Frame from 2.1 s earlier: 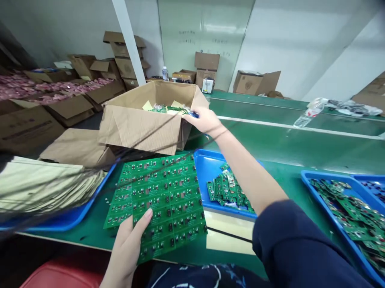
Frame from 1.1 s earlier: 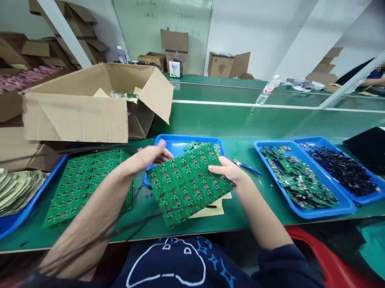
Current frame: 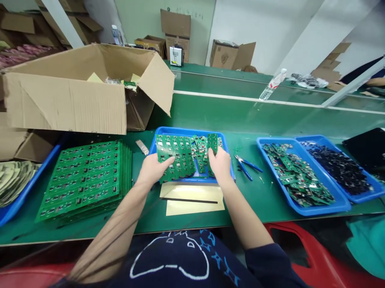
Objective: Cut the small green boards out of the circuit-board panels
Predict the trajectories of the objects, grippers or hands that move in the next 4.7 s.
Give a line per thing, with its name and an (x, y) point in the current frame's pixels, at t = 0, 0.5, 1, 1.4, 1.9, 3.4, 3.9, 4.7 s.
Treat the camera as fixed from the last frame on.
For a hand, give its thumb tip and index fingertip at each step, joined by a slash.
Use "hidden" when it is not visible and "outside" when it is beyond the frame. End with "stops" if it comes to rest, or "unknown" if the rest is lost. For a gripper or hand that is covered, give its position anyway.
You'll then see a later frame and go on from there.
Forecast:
green circuit-board panel: (176, 156) (179, 163) (173, 156) stops
left hand: (175, 157)/(171, 157) (182, 152)/(173, 162) (189, 155)/(179, 164) (191, 156)/(178, 164) (210, 154)/(201, 161) (195, 151)/(186, 155) (204, 152)/(199, 160) (214, 156)/(200, 152)
right hand: (209, 149)/(211, 153) (213, 141)/(200, 141) (209, 152)/(210, 155) (209, 158)/(212, 158) (212, 150)/(211, 151) (201, 157)/(200, 160) (204, 154)/(206, 155) (212, 153)/(216, 155)

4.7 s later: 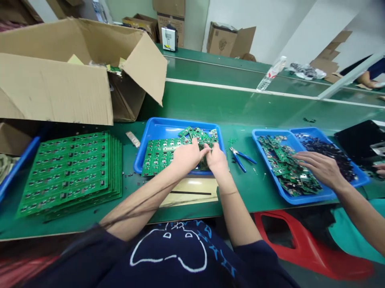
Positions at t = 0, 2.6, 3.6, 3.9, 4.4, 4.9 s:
green circuit-board panel: (160, 156) (177, 158) (185, 150) (173, 150) (180, 160) (166, 158)
right hand: (205, 145)/(210, 147) (181, 156)/(188, 156) (192, 147)/(178, 149) (198, 149)/(188, 157) (191, 152)/(200, 161) (198, 151)/(202, 156)

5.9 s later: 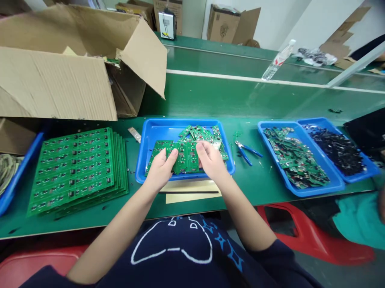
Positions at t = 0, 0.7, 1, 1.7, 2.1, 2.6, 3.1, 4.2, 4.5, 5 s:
green circuit-board panel: (185, 157) (187, 152) (160, 157) (160, 157) (159, 158) (167, 143) (168, 151) (156, 157) (161, 158) (155, 156)
left hand: (176, 149)/(179, 153) (186, 147)/(182, 154) (188, 147)/(187, 156) (173, 171)/(160, 163) (163, 175)/(157, 169) (156, 150)/(154, 160) (164, 156)/(163, 157) (190, 149)/(178, 146) (160, 157)/(146, 159) (154, 154)/(141, 161)
right hand: (196, 144)/(194, 147) (198, 141)/(205, 137) (193, 147)/(193, 154) (191, 138)/(192, 136) (159, 139)/(168, 142) (187, 135)/(186, 140) (193, 143)/(195, 149) (200, 144)/(206, 152) (191, 145)/(195, 148) (165, 158)/(170, 157)

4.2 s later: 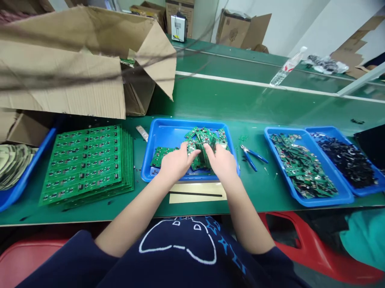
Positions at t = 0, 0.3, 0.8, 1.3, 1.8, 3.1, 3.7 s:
green circuit-board panel: (162, 157) (167, 158) (162, 155) (176, 157) (174, 157) hidden hidden
left hand: (196, 151)/(184, 147) (166, 157)/(152, 157) (161, 153)/(148, 159) (176, 152)/(175, 161) (173, 153)/(166, 164) (160, 153)/(151, 147) (157, 162)/(151, 153)
right hand: (206, 146)/(212, 154) (198, 147)/(201, 150) (171, 158)/(177, 158) (184, 149)/(189, 160) (190, 147)/(199, 153) (191, 145)/(196, 130) (181, 149)/(191, 137)

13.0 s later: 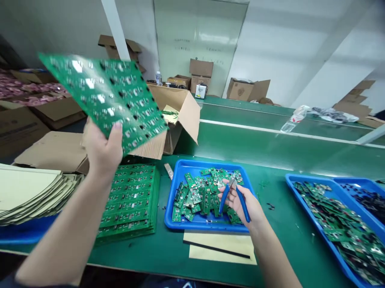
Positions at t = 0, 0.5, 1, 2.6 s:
blue-handled cutters: (234, 197) (241, 201) (221, 205) (233, 267)
green circuit-board panel: (108, 98) (157, 91) (192, 161) (190, 196)
left hand: (122, 115)/(113, 109) (145, 101)/(140, 108) (185, 182)/(182, 172) (180, 194)/(178, 197)
right hand: (234, 184)/(224, 182) (243, 188)/(233, 186) (219, 186)/(215, 184) (228, 268)/(193, 283)

